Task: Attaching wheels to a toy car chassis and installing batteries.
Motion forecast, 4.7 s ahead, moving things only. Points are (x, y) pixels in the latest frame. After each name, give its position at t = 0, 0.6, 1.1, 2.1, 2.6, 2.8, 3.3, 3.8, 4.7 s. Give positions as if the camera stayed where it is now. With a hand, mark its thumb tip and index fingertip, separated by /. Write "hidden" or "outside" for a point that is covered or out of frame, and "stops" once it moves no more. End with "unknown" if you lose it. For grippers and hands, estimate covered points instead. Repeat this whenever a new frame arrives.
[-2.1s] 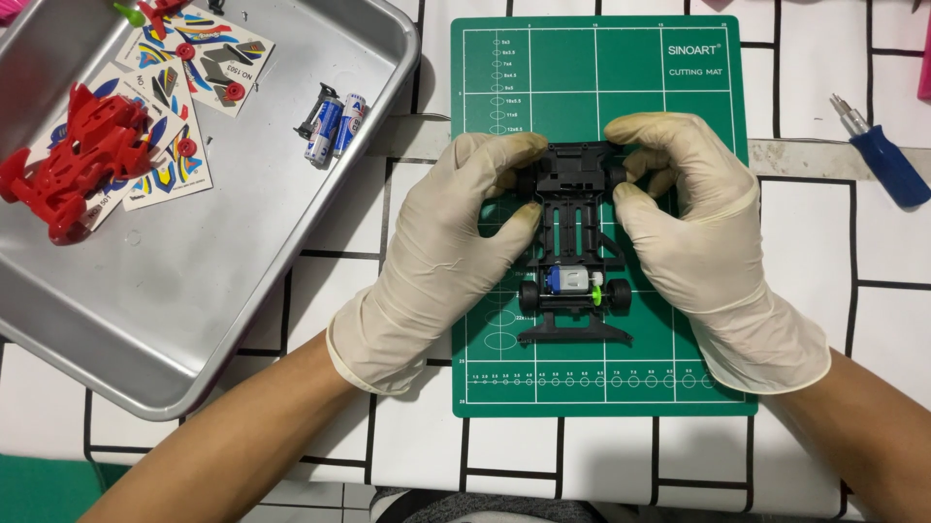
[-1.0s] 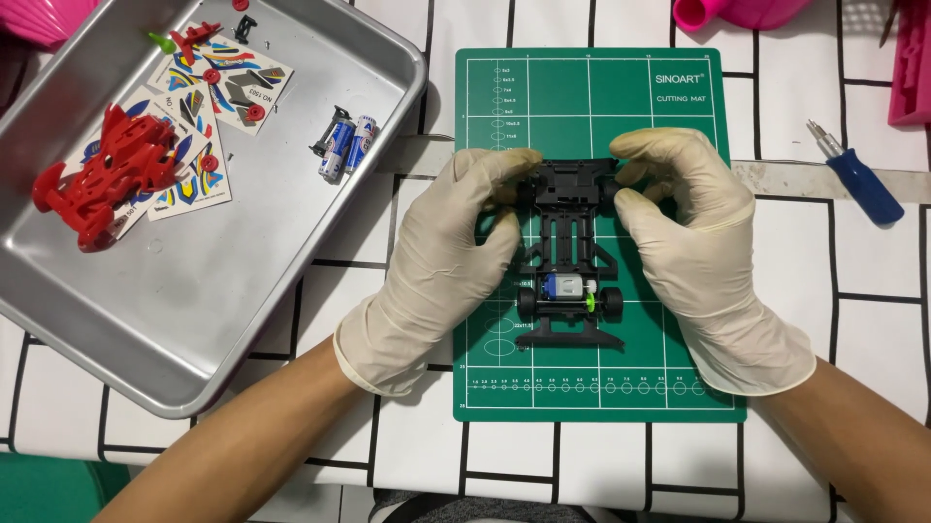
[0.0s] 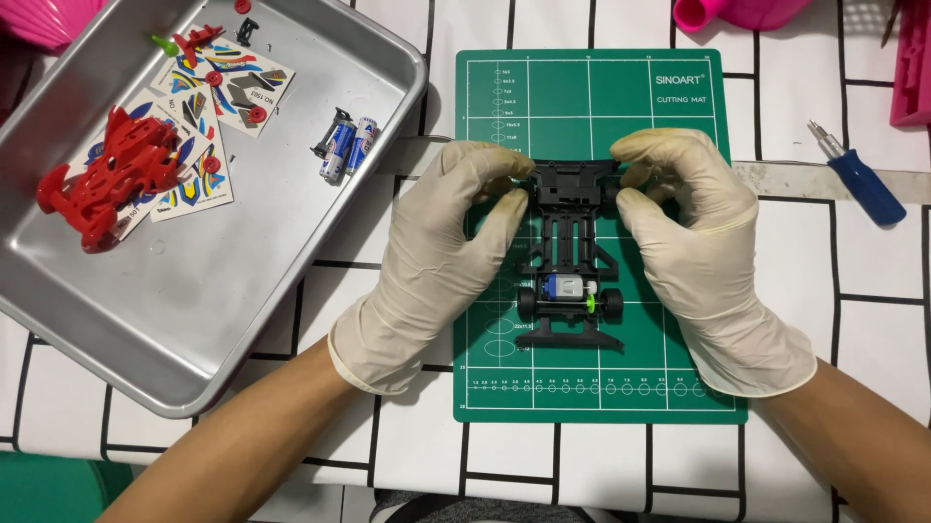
blue and white AA battery: (337, 151) (343, 142) (347, 134) (346, 144) (352, 119) (449, 154) (551, 214) (555, 226) (589, 241)
left hand: (519, 192)/(527, 168) (351, 129)/(354, 113) (339, 149)/(327, 162) (337, 155)/(328, 176) (324, 125)/(355, 111) (438, 163)/(442, 127) (529, 211)/(517, 177) (541, 221)/(531, 190) (576, 319)/(571, 256)
right hand: (628, 193)/(620, 158) (615, 174)/(633, 147) (630, 171)/(635, 145) (628, 173)/(627, 151) (637, 174)/(633, 146) (650, 172)/(644, 150) (613, 208)/(612, 207) (569, 249)/(578, 239) (594, 245)/(596, 232)

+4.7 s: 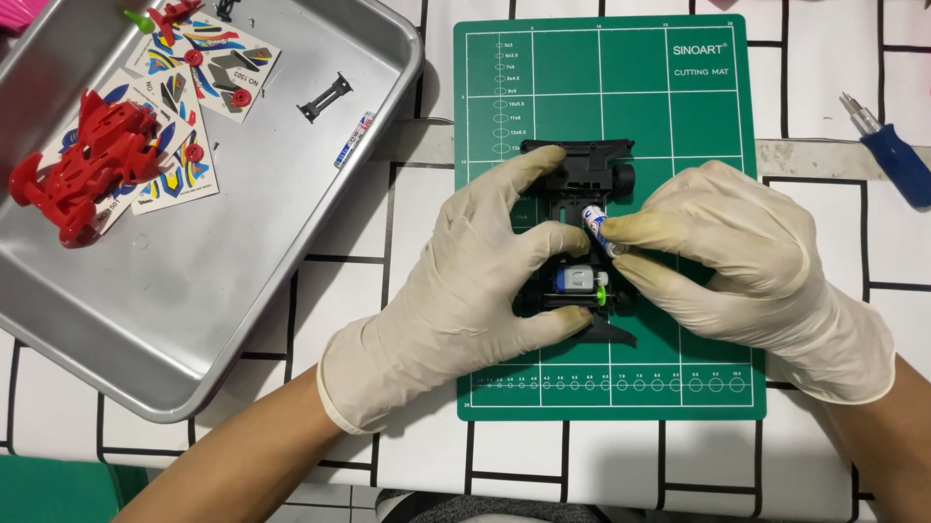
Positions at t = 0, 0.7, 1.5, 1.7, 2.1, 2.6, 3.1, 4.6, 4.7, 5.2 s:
blue and white AA battery: (601, 231) (594, 225) (590, 227) (590, 226) (586, 222) (586, 224) (582, 224) (584, 233) stops
small black battery clip: (324, 97) (324, 97) (324, 97) (324, 97) (324, 97) (324, 97) (324, 97) (332, 104) (339, 113) hidden
left hand: (585, 314)/(581, 247) (582, 314)/(582, 259) (586, 321)/(582, 258) (586, 320)/(581, 254) (583, 317)/(578, 256) (585, 318)/(579, 263) (586, 319)/(575, 222) (425, 169)/(347, 149) (417, 168)/(337, 162) (387, 169)/(341, 135)
right hand: (605, 235)/(609, 221) (594, 237)/(600, 233) (593, 247)/(591, 245) (592, 247)/(592, 247) (593, 233)/(601, 234) (595, 247)/(611, 256) (605, 238)/(596, 247) (603, 224)/(591, 228) stops

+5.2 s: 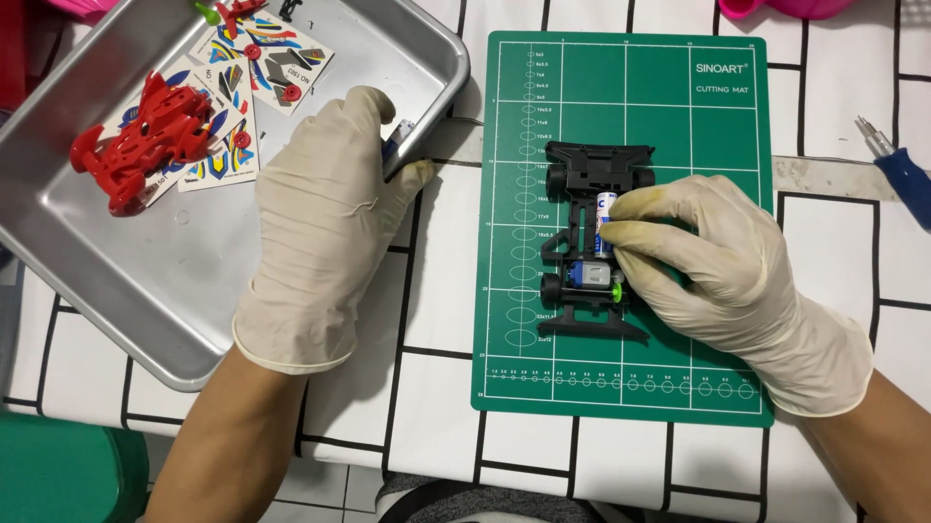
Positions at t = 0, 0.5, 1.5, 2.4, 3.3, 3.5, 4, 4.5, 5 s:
blue and white AA battery: (396, 139) (399, 153) (603, 203) (604, 228) (580, 226) stops
left hand: (418, 164)/(378, 130) (420, 163)/(396, 143) (580, 246)/(608, 209) (583, 345)/(570, 215) (573, 332)/(563, 242) (584, 323)/(564, 237) (568, 325)/(566, 234) stops
right hand: (621, 228)/(606, 231) (626, 223)/(608, 231) (624, 236)/(639, 199) (605, 248)/(613, 217) (583, 243)/(598, 226) (583, 240)/(595, 227) (584, 247)/(589, 237) (579, 248)/(588, 240) (580, 240)/(587, 243)

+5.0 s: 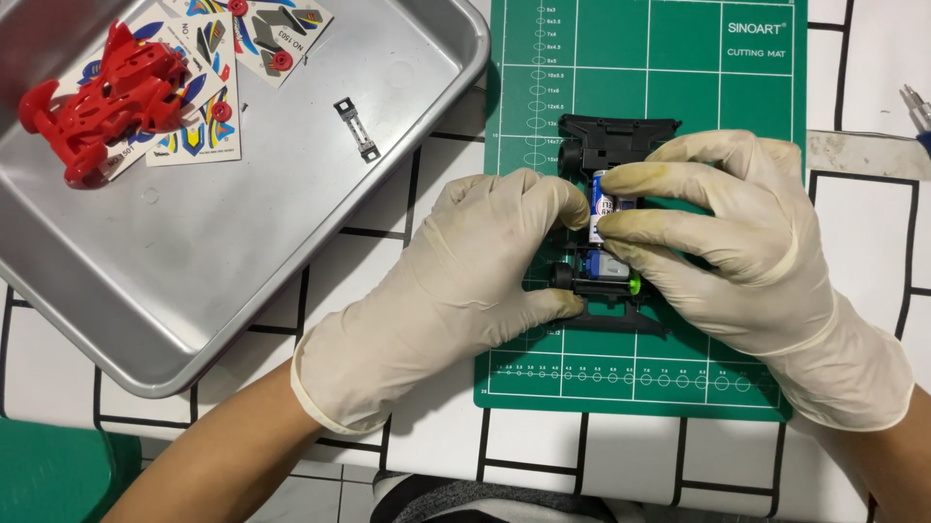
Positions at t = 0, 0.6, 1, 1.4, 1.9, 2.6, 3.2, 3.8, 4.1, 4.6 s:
black toy car chassis: (611, 222) (611, 222) (611, 222) (615, 241) (635, 251) (645, 260) (646, 263) (644, 271) (642, 259) (620, 225)
blue and white AA battery: (624, 205) (624, 205) (624, 205) (632, 228) (656, 251) (666, 267) (668, 272) (662, 282) (662, 267) (643, 228)
blue and white AA battery: (599, 206) (604, 211) (600, 217) (603, 223) (621, 245) (626, 262) (627, 268) (624, 275) (622, 261) (602, 227)
small silver and blue motor: (608, 264) (608, 264) (608, 264) (609, 282) (623, 307) (628, 321) (629, 321) (627, 327) (624, 323) (619, 289)
left hand: (579, 313)/(578, 217) (613, 253)/(574, 196) (607, 218)/(559, 98) (604, 217)/(555, 125) (630, 251)/(594, 140) (665, 295)/(624, 118) (665, 301)/(641, 186) (657, 309)/(637, 196) (662, 291)/(639, 188) (649, 251)/(608, 167)
right hand: (595, 223)/(603, 226) (625, 218)/(607, 230) (650, 233)/(614, 240) (669, 252)/(612, 236) (717, 165)/(702, 121) (727, 184)/(739, 140) (710, 207)/(702, 153) (700, 217)/(681, 170) (696, 217)/(675, 152) (598, 304)/(635, 158)

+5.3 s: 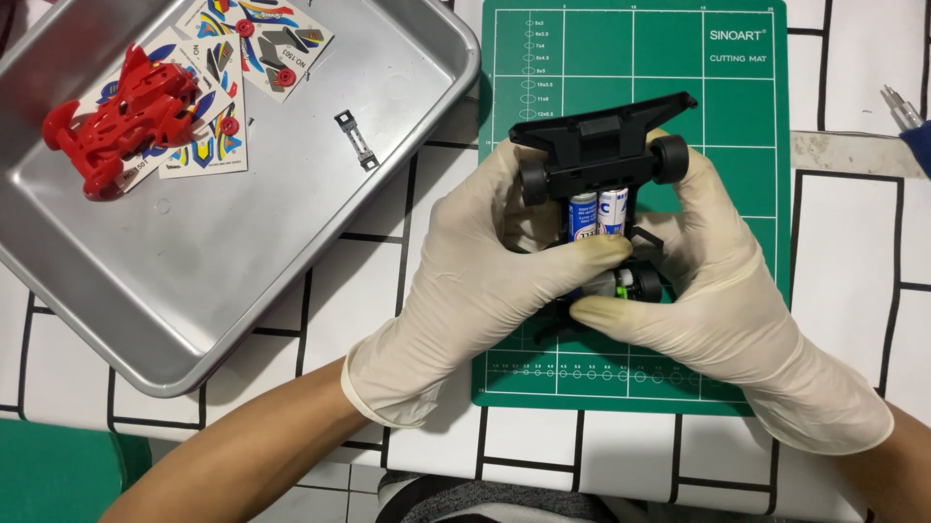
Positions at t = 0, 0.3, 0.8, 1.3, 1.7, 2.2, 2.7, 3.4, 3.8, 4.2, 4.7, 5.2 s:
black toy car chassis: (598, 221) (601, 222) (598, 220) (605, 227) (597, 219) (599, 220) (596, 217) (565, 191) (566, 191) (561, 185) (555, 181) (554, 187)
blue and white AA battery: (612, 221) (617, 223) (614, 220) (621, 230) (613, 218) (614, 222) (612, 219) (577, 182) (580, 185) (574, 182) (567, 171) (567, 176)
blue and white AA battery: (583, 225) (588, 228) (584, 224) (590, 234) (584, 224) (586, 226) (583, 224) (549, 189) (553, 192) (548, 189) stops
small silver and blue motor: (598, 285) (608, 284) (608, 286) (613, 288) (607, 280) (607, 278) (603, 276) (572, 256) (577, 254) (574, 248) (557, 242) (559, 253)
left hand: (624, 243)/(588, 171) (634, 247)/(591, 170) (628, 247)/(588, 161) (631, 258)/(589, 171) (627, 248)/(582, 169) (630, 249)/(583, 168) (625, 243)/(581, 163) (591, 204)/(547, 132) (582, 189)/(552, 125) (573, 182)/(546, 119) (564, 176)/(538, 117) (563, 180)/(541, 124)
right hand: (577, 311)/(616, 155) (582, 305)/(618, 165) (586, 311)/(635, 154) (579, 308)/(605, 179) (582, 304)/(604, 166) (573, 298)/(587, 181) (569, 296)/(589, 172) (584, 294)/(609, 164) (584, 285)/(610, 162) (582, 284)/(619, 159) (567, 278)/(565, 251) (591, 228)/(556, 227)

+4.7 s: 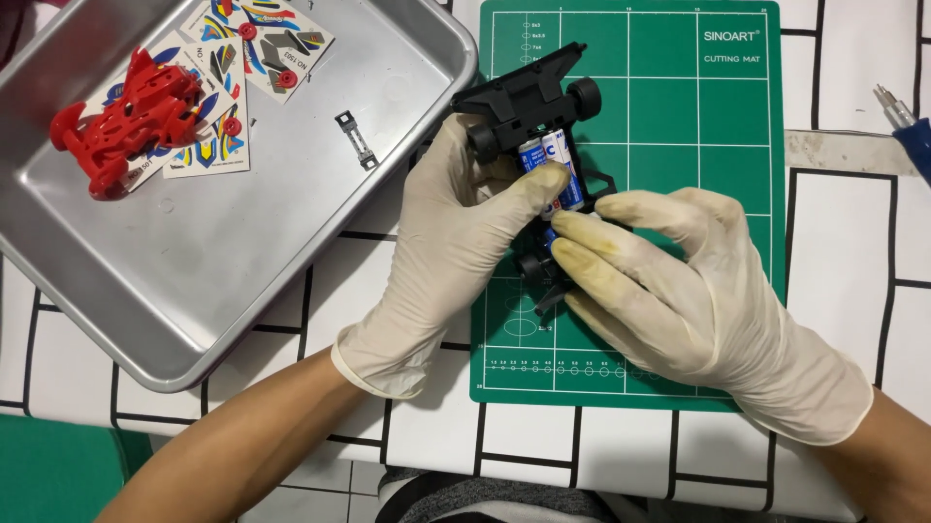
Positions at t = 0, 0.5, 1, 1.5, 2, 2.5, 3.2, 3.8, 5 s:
black toy car chassis: (551, 179) (551, 185) (554, 189) (561, 198) (564, 207) (555, 198) (564, 204) (562, 201) (575, 217)
blue and white AA battery: (563, 169) (564, 174) (567, 183) (575, 192) (576, 198) (569, 192) (577, 195) (575, 195) (587, 208)
blue and white AA battery: (538, 176) (540, 182) (546, 190) (551, 198) (554, 204) (545, 198) (554, 201) (552, 201) (563, 210)
small silver and blue motor: (554, 238) (556, 249) (559, 260) (561, 269) (563, 276) (563, 274) (563, 270) (563, 261) (651, 222)
left hand: (561, 173)/(535, 116) (560, 178)/(538, 123) (563, 186)/(545, 145) (573, 196)/(556, 148) (575, 200)/(549, 166) (565, 189)/(547, 149) (573, 192)/(552, 167) (572, 194)/(547, 168) (591, 213)/(532, 121)
right hand: (565, 274)/(562, 247) (588, 225)/(553, 224) (572, 237)/(558, 235) (583, 253)/(564, 243) (587, 260)/(567, 249) (585, 245)/(552, 232) (593, 253)/(565, 246) (566, 255)/(574, 235) (642, 214)/(658, 196)

